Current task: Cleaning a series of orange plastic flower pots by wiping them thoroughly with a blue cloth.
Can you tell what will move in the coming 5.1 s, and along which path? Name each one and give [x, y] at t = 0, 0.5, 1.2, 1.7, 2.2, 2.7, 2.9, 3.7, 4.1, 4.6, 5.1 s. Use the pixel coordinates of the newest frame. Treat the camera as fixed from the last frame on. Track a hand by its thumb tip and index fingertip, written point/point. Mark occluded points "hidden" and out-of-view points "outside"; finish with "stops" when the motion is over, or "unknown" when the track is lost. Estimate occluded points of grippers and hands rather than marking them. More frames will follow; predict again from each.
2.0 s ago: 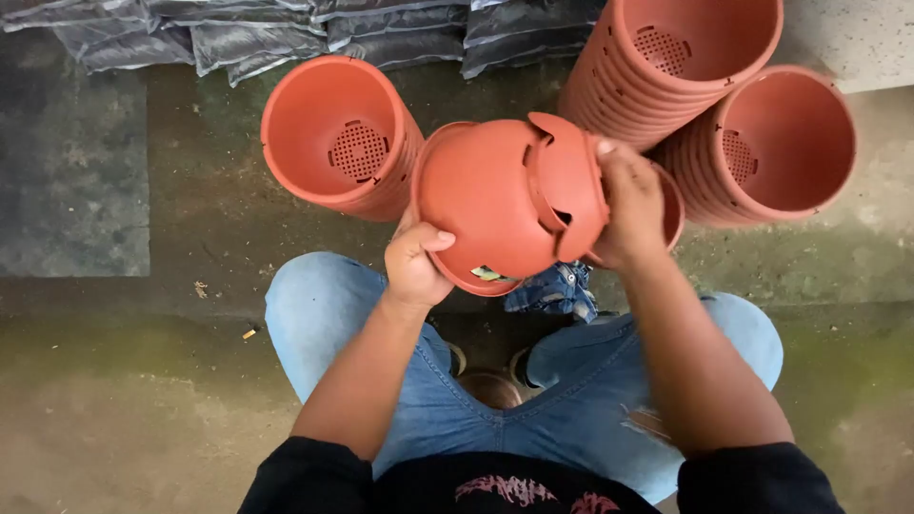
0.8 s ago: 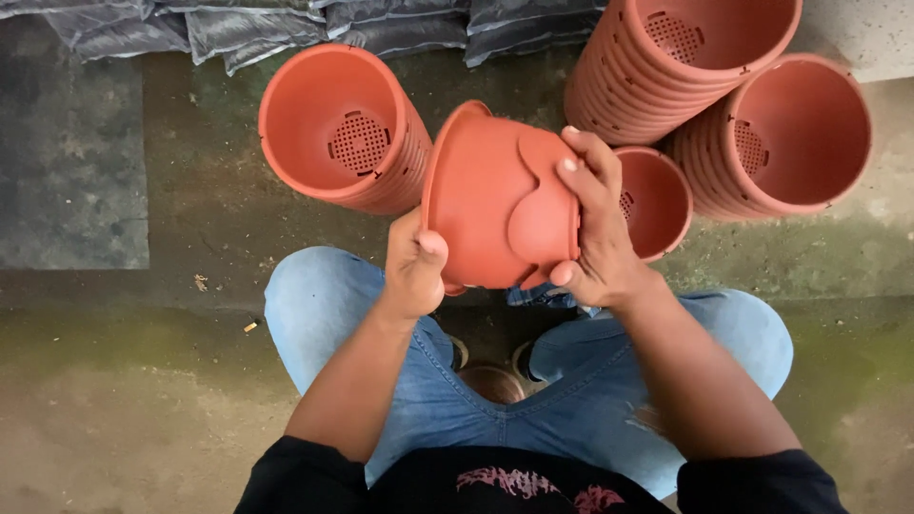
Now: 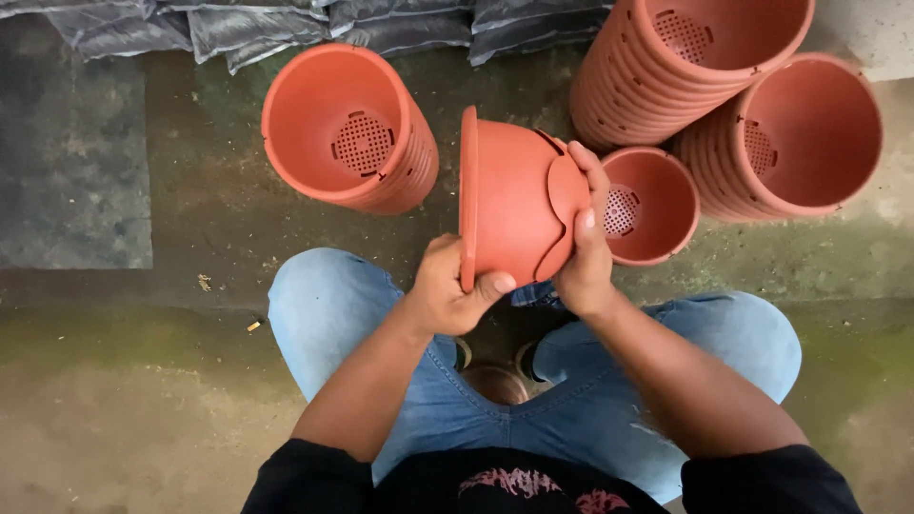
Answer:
orange plastic flower pot: [514, 203] [503, 229] [489, 193] [303, 83] [323, 123] stops
orange scalloped pot saucer: [567, 203] [552, 250] [550, 190] hidden hidden hidden hidden hidden hidden hidden hidden
orange plastic flower pot: [641, 206] [641, 206] [641, 206] [641, 206] [638, 214] [645, 203] [585, 164] [505, 237] [491, 247] [492, 238] [469, 190]
left hand: [504, 273]/[493, 276] [478, 226]/[489, 241] [507, 260]/[503, 250] [364, 164]/[366, 142] [424, 184]/[427, 183] [489, 240]/[510, 221] [496, 171]/[491, 145] [469, 235]/[474, 222] [465, 243]/[390, 180] [467, 219]/[472, 230] [433, 207]/[457, 188]
right hand: [591, 218]/[580, 151] [552, 307]/[540, 196] [578, 174]/[570, 121] [530, 223]/[549, 193] [562, 232]/[600, 173] [580, 211]/[613, 127] [558, 239]/[555, 207] [572, 255]/[530, 203] [558, 245]/[549, 235] [513, 246]/[509, 215] [532, 229]/[536, 223]

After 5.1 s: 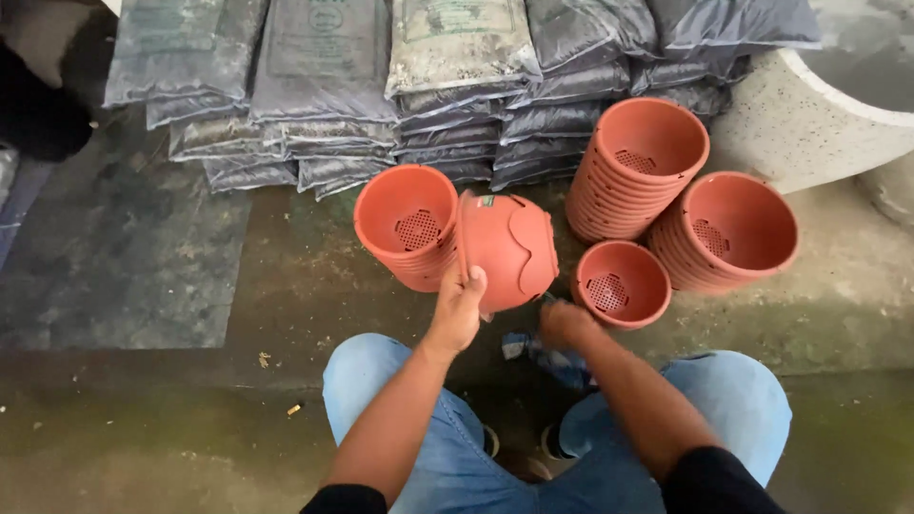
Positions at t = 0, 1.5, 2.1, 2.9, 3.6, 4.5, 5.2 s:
orange plastic flower pot: [506, 251] [531, 273] [522, 286] [527, 294] [518, 282] [533, 286] [543, 295]
small blue plaid cloth: [560, 350] [556, 238] [544, 246] [526, 265] [528, 259] [557, 262] [565, 269]
left hand: [477, 272]/[493, 260] [481, 238]/[531, 261] [479, 231]/[521, 265] [512, 246]/[531, 279] [497, 251]/[536, 277] [506, 252]/[549, 279] [511, 270]/[516, 307]
right hand: [546, 317]/[549, 313] [547, 259]/[534, 246] [529, 256]/[523, 249] [535, 267]/[524, 267] [520, 271]/[516, 268] [544, 259]/[535, 259] [541, 270]/[539, 260]

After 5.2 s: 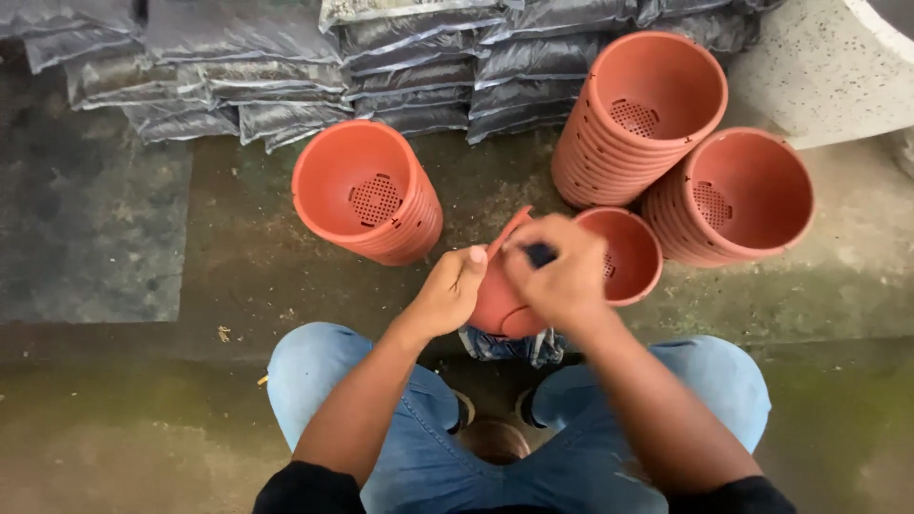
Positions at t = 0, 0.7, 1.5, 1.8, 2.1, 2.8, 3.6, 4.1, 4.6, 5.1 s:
orange plastic flower pot: [510, 286] [514, 285] [496, 278] [504, 298] [502, 287] [507, 285] [491, 251] [503, 271] [505, 258] [493, 246]
small blue plaid cloth: [538, 253] [558, 225] [555, 225] [561, 239] [552, 223] [542, 219] [539, 204] [544, 218] [547, 223] [529, 241]
left hand: [476, 248]/[484, 288] [464, 261]/[457, 299] [398, 223]/[445, 231] [418, 246]/[451, 263] [438, 255]/[461, 268] [479, 263]/[498, 251] [462, 249]/[455, 270] [474, 258]/[468, 278] [507, 284]/[481, 290] [486, 266]/[491, 280]
right hand: [510, 253]/[506, 243] [560, 217]/[570, 209] [563, 224]/[563, 206] [552, 230]/[552, 205] [547, 216]/[565, 224] [540, 224]/[550, 218] [535, 221]/[539, 196] [533, 218]/[536, 212] [531, 223]/[538, 210] [516, 248]/[510, 245]

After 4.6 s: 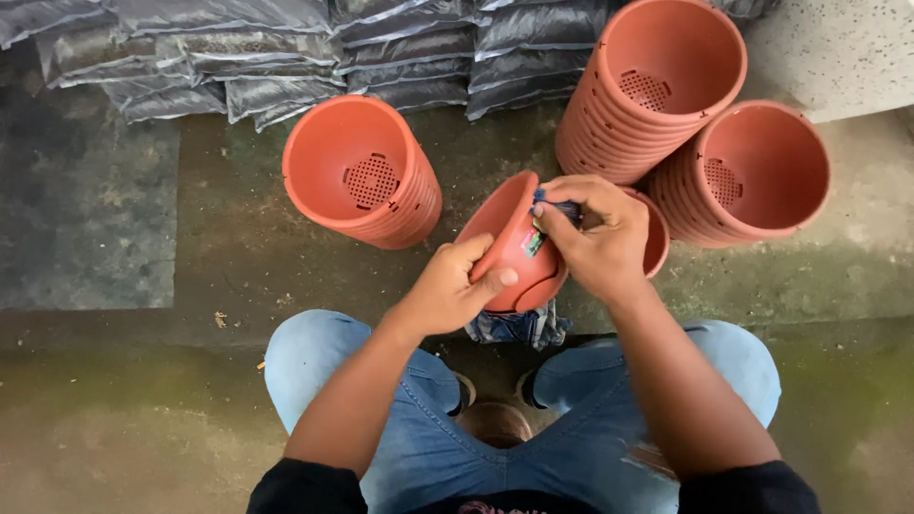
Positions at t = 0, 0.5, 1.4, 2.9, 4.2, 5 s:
orange plastic flower pot: [511, 246] [499, 233] [530, 270] [526, 237] [512, 243] [533, 259]
small blue plaid cloth: [557, 208] [537, 228] [576, 192] [552, 200] [537, 222] [571, 206]
left hand: [513, 273]/[487, 279] [492, 254]/[496, 268] [471, 294]/[456, 314] [491, 243]/[497, 246] [478, 234]/[494, 246] [492, 245]/[492, 270]
right hand: [539, 208]/[547, 195] [524, 235]/[518, 232] [582, 194]/[589, 181] [539, 196]/[542, 187] [514, 240]/[519, 230] [557, 212]/[579, 207]

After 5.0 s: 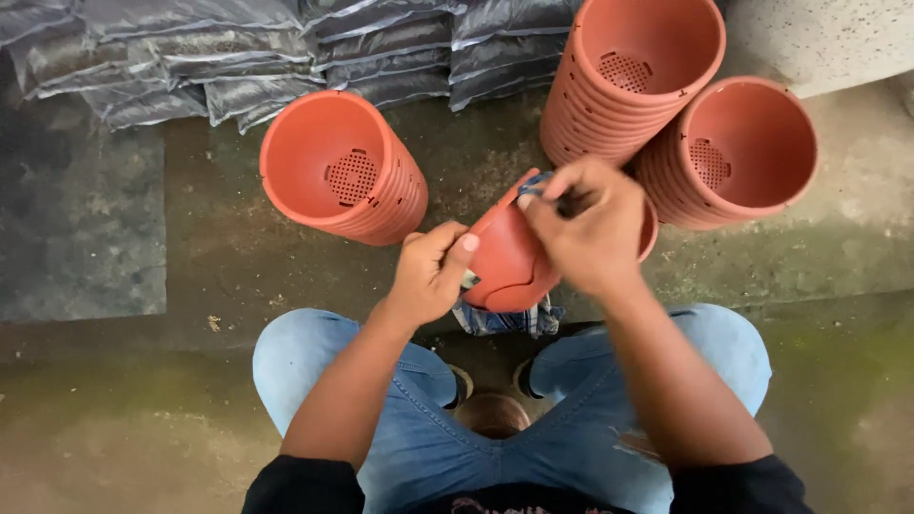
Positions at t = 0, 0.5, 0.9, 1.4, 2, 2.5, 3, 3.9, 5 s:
orange plastic flower pot: [511, 247] [511, 253] [507, 256] [498, 253] [483, 229] [496, 242] [474, 229] [480, 222] [482, 230]
small blue plaid cloth: [546, 191] [545, 188] [552, 179] [558, 192] [563, 201] [536, 224] [519, 248] [555, 185] [533, 212]
left hand: [469, 235]/[471, 260] [456, 233]/[459, 263] [430, 210]/[437, 244] [425, 212]/[440, 242] [431, 212]/[438, 231] [517, 248]/[513, 220] [493, 246]/[493, 247] [448, 218]/[460, 198] [477, 240]/[492, 233]
right hand: [533, 198]/[553, 192] [537, 183]/[567, 184] [542, 186]/[554, 177] [573, 203]/[574, 179] [572, 151]/[576, 158] [531, 183]/[537, 164] [597, 211]/[606, 199] [535, 182]/[538, 163] [505, 215]/[505, 214]

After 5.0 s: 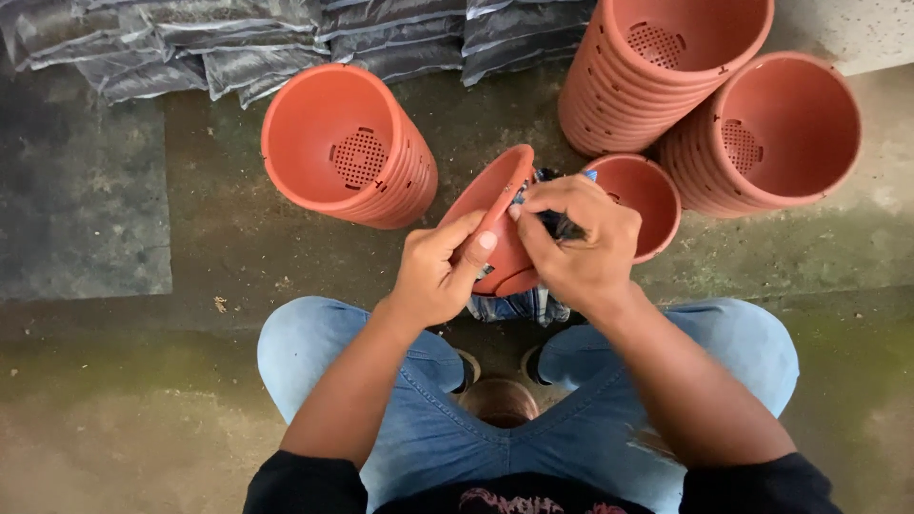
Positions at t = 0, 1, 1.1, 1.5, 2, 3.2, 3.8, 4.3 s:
orange plastic flower pot: [496, 224] [514, 245] [521, 247] [523, 242] [507, 253] [514, 225] [509, 211] [520, 236]
small blue plaid cloth: [551, 204] [571, 205] [581, 187] [596, 191] [565, 202] [536, 184] [536, 200] [548, 177]
left hand: [490, 235]/[506, 228] [481, 242]/[500, 245] [479, 243]/[493, 236] [427, 225]/[453, 218] [489, 187]/[477, 215] [479, 224]/[492, 244] [475, 213]/[487, 232] [466, 217]/[474, 246]
right hand: [521, 207]/[521, 207] [545, 202]/[565, 193] [566, 179]/[576, 178] [586, 166]/[571, 153] [542, 194]/[549, 159] [524, 192]/[533, 184] [503, 219]/[507, 216] [558, 171]/[567, 164]

